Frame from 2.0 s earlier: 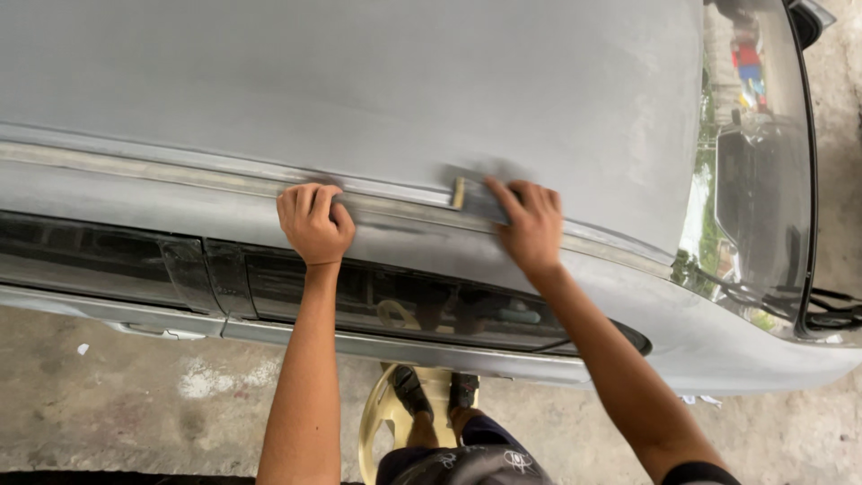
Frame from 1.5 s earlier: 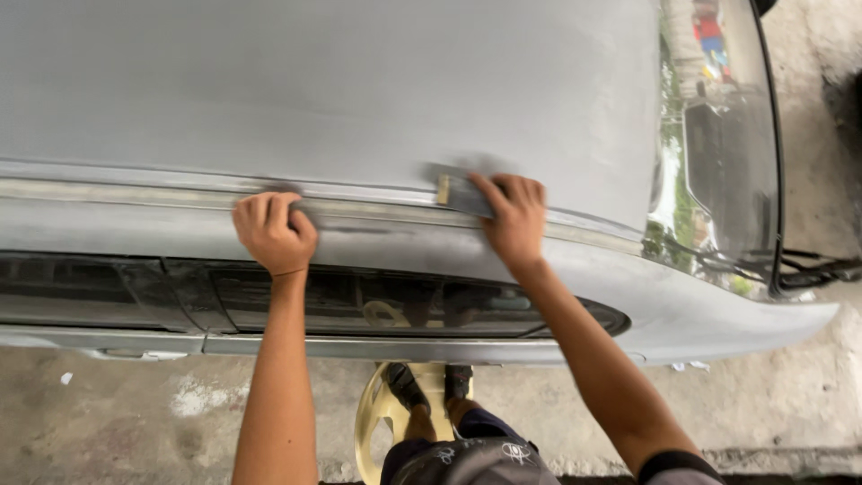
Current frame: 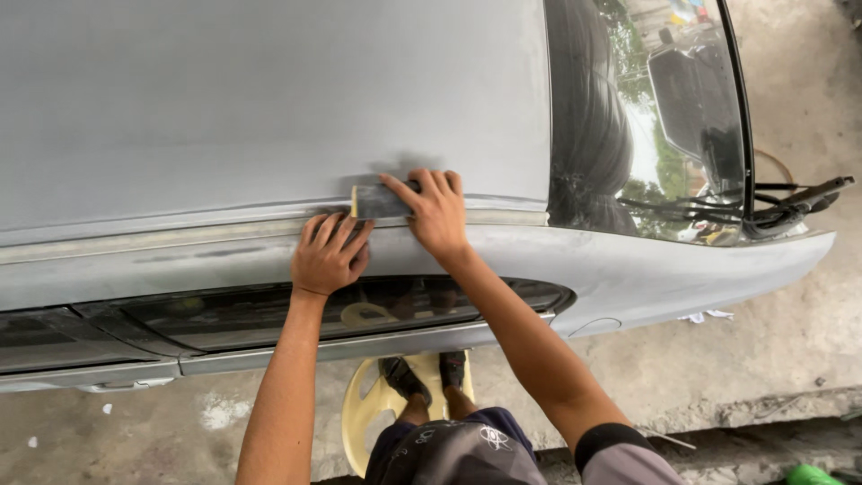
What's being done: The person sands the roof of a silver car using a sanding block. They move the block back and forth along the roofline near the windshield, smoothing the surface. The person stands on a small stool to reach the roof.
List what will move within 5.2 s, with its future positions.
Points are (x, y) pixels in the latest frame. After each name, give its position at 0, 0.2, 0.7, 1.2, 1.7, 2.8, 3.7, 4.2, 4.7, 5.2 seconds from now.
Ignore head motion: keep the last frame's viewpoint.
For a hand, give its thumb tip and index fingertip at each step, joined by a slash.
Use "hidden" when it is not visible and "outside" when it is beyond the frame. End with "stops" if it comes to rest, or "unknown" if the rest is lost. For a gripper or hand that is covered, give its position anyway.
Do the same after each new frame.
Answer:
sanding block wrapped in dark gray sandpaper: (385, 201) (439, 199) (472, 203) (459, 203) (472, 200) (509, 198) (496, 197) (521, 201) (538, 199) (537, 193)
right hand: (417, 208)/(385, 175) (461, 211)/(435, 175) (477, 213)/(456, 176) (493, 212)/(468, 178) (477, 218)/(475, 179) (506, 212)/(496, 174) (512, 209)/(505, 175) (535, 214)/(526, 179) (549, 216)/(542, 178) (540, 211)/(534, 173)

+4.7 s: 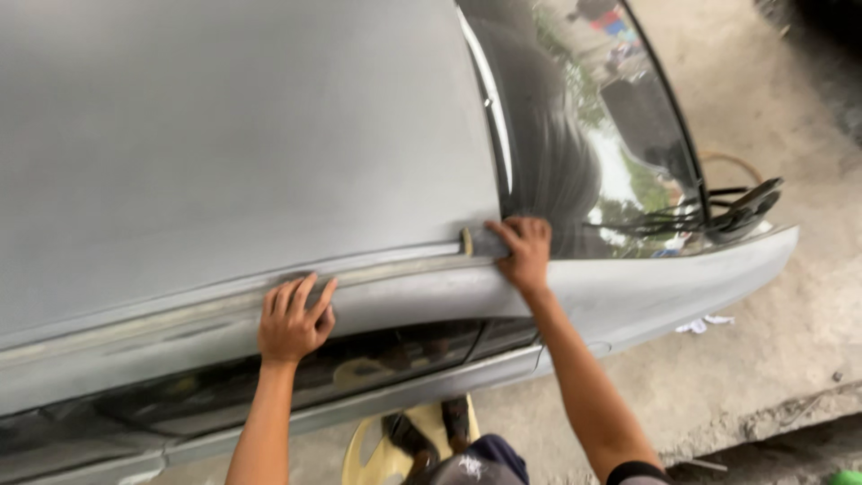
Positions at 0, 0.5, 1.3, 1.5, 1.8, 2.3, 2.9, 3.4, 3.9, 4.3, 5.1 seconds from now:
sanding block wrapped in dark gray sandpaper: (490, 241) (489, 236) (484, 237) (459, 237) (556, 218) (466, 256) (445, 255) (445, 239) (462, 255) (467, 246) (468, 254)
left hand: (323, 302)/(333, 279) (324, 302)/(332, 279) (325, 299)/(333, 276) (326, 299)/(335, 277) (353, 293)/(367, 271) (458, 272)/(435, 212) (459, 256)/(444, 220) (446, 252)/(463, 232) (457, 272)/(477, 240) (481, 269)/(475, 247) (474, 294)/(465, 258)
right hand: (505, 255)/(490, 223) (496, 252)/(482, 219) (488, 251)/(477, 218) (486, 242)/(464, 216) (545, 224)/(554, 206) (463, 265)/(462, 241) (438, 294)/(456, 243) (544, 247)/(547, 226) (535, 248)/(538, 222) (533, 250)/(538, 223) (542, 251)/(546, 228)

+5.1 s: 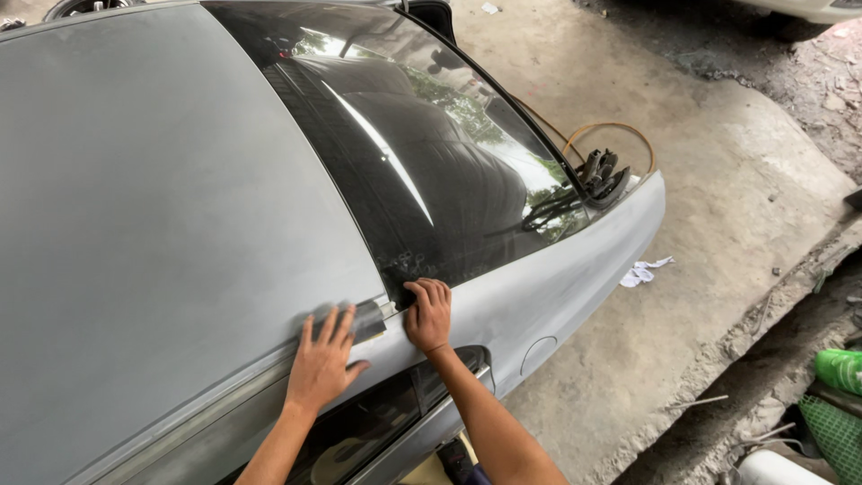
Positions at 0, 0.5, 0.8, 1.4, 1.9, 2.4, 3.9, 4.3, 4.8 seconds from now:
left hand: (369, 361)/(351, 329) (347, 339)/(341, 319) (342, 342)/(336, 331) (349, 340)/(346, 331) (353, 334)/(354, 324) (367, 324)/(352, 333) (351, 329)/(344, 336) (356, 327)/(349, 329) (346, 323)/(343, 319)

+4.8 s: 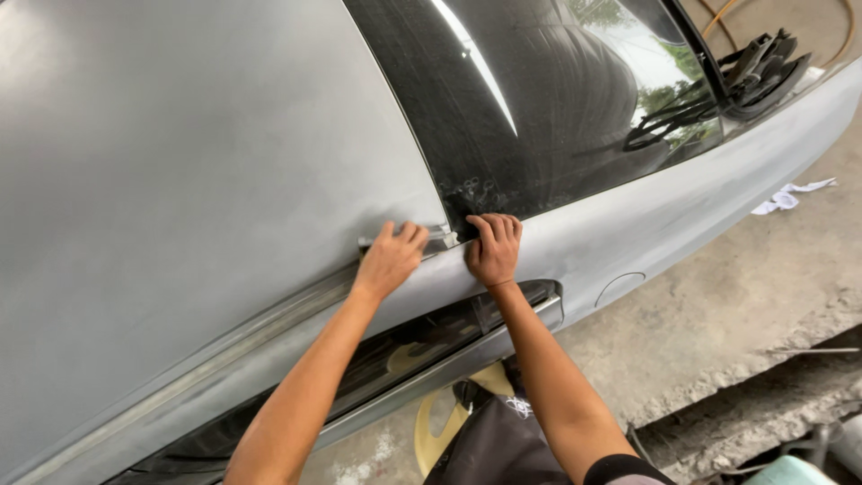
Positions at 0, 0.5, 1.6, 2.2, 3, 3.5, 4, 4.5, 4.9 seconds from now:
sanding block wrapped in dark gray sandpaper: (404, 242) (360, 242) (411, 230) (362, 256) (342, 260) (325, 265) (312, 280) (360, 259) (396, 239)
left hand: (408, 247)/(405, 242) (366, 237)/(335, 200) (293, 314)/(283, 302) (297, 319)/(286, 306) (311, 311)/(305, 307) (315, 308)/(309, 301) (317, 314)/(309, 306) (311, 320)/(306, 310) (307, 321)/(304, 311)
right hand: (475, 232)/(468, 209) (416, 223)/(402, 208) (405, 247)/(393, 233) (382, 264)/(376, 263) (345, 279)/(341, 275) (333, 281)/(329, 275) (336, 285)/(333, 279) (376, 268)/(373, 267) (408, 252)/(401, 250)

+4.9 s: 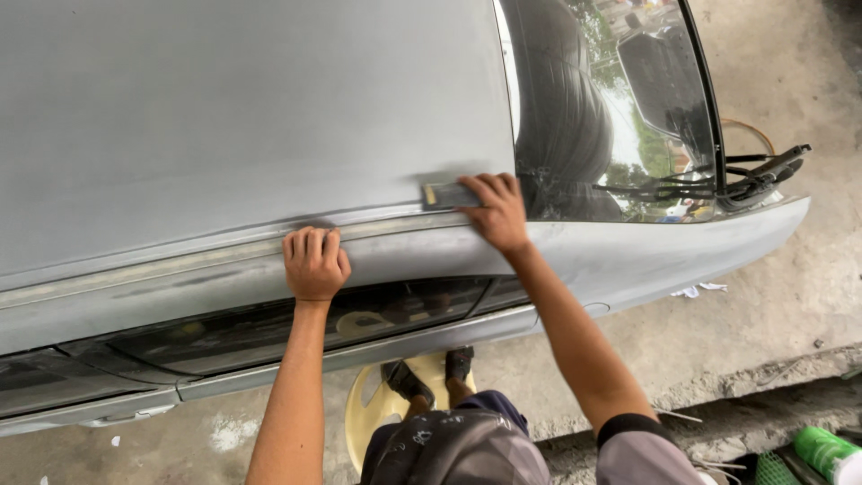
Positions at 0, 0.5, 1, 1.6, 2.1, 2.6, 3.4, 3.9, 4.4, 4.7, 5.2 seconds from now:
sanding block wrapped in dark gray sandpaper: (454, 195) (470, 193) (448, 194) (473, 188) (474, 191) (492, 191) (528, 175) (498, 195) (503, 196) (505, 194) (498, 199)
left hand: (334, 244)/(335, 232) (329, 243)/(332, 231) (331, 242)/(333, 229) (339, 235)/(346, 222) (392, 240)/(402, 214) (385, 242)/(398, 217) (380, 240)/(396, 220) (379, 242)/(394, 222) stops
right hand: (460, 213)/(455, 208) (467, 205)/(457, 203) (470, 205)/(459, 203) (472, 205)/(467, 199) (492, 205)/(483, 200) (491, 206)/(485, 201) (522, 193)/(523, 176) (502, 208)/(501, 203) (501, 211)/(498, 207) (514, 209)/(510, 205) (496, 212)/(501, 207)

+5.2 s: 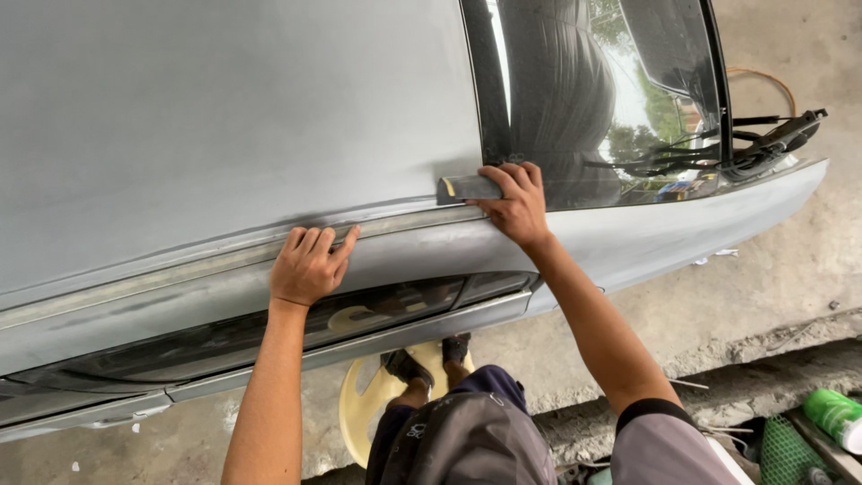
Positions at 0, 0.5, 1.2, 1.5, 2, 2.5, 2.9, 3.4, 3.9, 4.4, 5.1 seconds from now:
sanding block wrapped in dark gray sandpaper: (470, 189) (470, 189) (458, 191) (447, 194) (453, 194) (432, 196) (418, 199) (373, 205) (401, 198) (382, 199) (457, 187)
right hand: (469, 203)/(474, 197) (470, 203)/(476, 198) (475, 204)/(478, 205) (469, 210)/(476, 211) (447, 209)/(452, 207) (431, 211)/(434, 209) (423, 215)/(429, 215) (401, 221)/(403, 203) (391, 211)/(397, 206) (389, 217)/(389, 211) (456, 203)/(462, 191)

